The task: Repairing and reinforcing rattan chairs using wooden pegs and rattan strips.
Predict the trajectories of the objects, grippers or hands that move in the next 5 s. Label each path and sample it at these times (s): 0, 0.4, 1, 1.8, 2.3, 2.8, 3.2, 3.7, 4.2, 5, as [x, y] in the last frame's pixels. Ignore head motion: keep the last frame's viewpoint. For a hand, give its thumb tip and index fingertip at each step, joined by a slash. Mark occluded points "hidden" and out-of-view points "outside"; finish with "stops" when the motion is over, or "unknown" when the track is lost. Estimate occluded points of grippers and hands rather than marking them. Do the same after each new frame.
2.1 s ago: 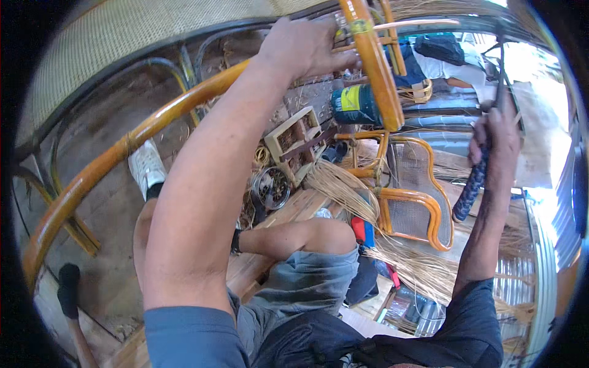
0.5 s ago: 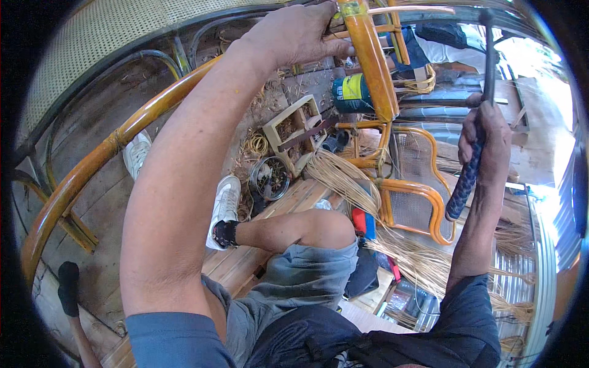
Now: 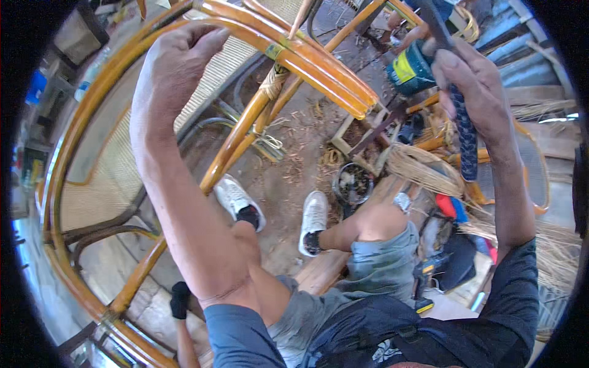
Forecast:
hammer with blue wrapped handle: [454, 78] [455, 95] [466, 101] [395, 144] [396, 138] [393, 140] [404, 127] [402, 131] [415, 224] [444, 162]
thin wooden peg rod: [300, 17] [272, 17] [286, 11] [276, 9] [275, 2] [278, 0] outside [277, 1] [274, 6] [290, 1]
left hand: [233, 34]/[227, 38] [299, 1]/[281, 11] [301, 5]/[283, 18] [291, 14]/[276, 28] [292, 5]/[281, 24] [294, 4]/[285, 25] [295, 2]/[288, 25] [293, 1]/[287, 25] [286, 20]/[276, 23] outside/[310, 24]
right hand: [443, 49]/[435, 63] [454, 39]/[433, 62] [464, 26]/[438, 51] [394, 142]/[395, 153] [392, 132]/[394, 144] [390, 141]/[396, 149] [410, 127]/[413, 136] [402, 129]/[401, 138] [413, 229]/[413, 230] [455, 180]/[430, 168]

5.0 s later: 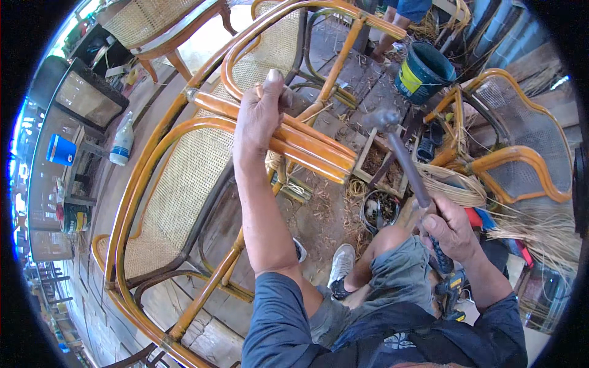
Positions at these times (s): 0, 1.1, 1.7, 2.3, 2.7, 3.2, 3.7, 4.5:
hammer with blue wrapped handle: [424, 201] [417, 134] [386, 164] [390, 166] [385, 169] [385, 178] [444, 232] hidden
thin wooden peg rod: [260, 92] [259, 87] [243, 83] [257, 79] [249, 80] [237, 75] [419, 135] [437, 276]
left hand: [275, 73]/[285, 104] [270, 64]/[283, 98] [260, 58]/[275, 91] [267, 76]/[281, 100] [268, 64]/[278, 94] [258, 61]/[267, 90] [425, 144]/[420, 158] [443, 246]/[439, 235]
right hand: [429, 220]/[417, 205] [399, 170]/[399, 177] [387, 174]/[393, 187] [397, 174]/[394, 184] [389, 175]/[395, 179] [386, 182]/[394, 196] [436, 246]/[441, 243] [458, 267]/[460, 259]

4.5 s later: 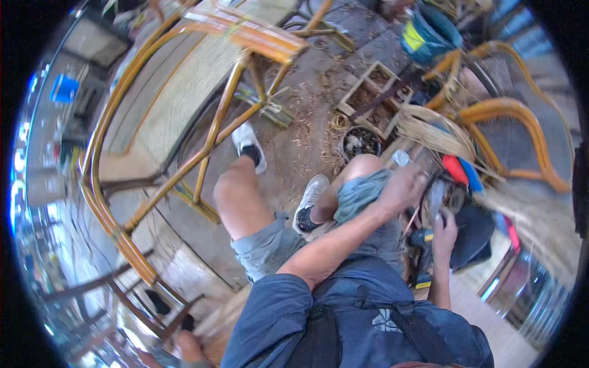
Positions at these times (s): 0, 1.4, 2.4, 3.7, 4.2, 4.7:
left hand: [420, 180]/[416, 169] [259, 35]/[254, 27] [258, 57]/[226, 45] [250, 48]/[232, 37] [235, 47]/[215, 40] [248, 45]/[235, 35]
right hand: [437, 215]/[440, 208] [298, 44]/[307, 31] [422, 178]/[429, 170] [412, 162]/[412, 160] [412, 166]/[411, 164] [416, 173]/[414, 172]

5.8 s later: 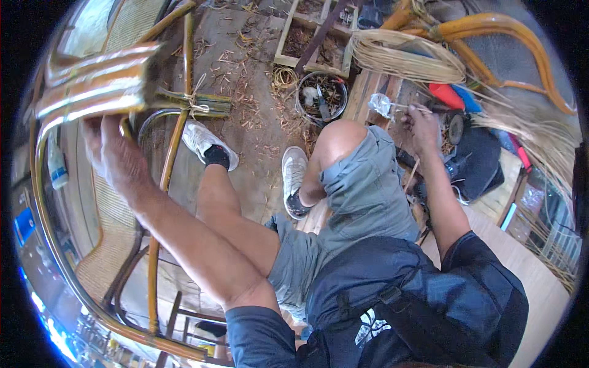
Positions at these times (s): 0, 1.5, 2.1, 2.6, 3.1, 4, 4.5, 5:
small glue applicator stick: [407, 108] hidden hidden hidden [299, 2] [404, 109] [410, 111] hidden
left hand: [114, 106]/[103, 94] [85, 98]/[65, 95] [78, 115]/[62, 115] [75, 130]/[62, 129] [80, 75]/[77, 75] [143, 71]/[117, 68] [141, 85]/[114, 79] [113, 89]/[104, 90]
right hand: [413, 109]/[409, 108] [136, 9]/[125, 23] [136, 11]/[113, 21] [157, 1]/[142, 10] outside [402, 111]/[400, 108] [407, 109]/[402, 109] [424, 110]/[419, 110]

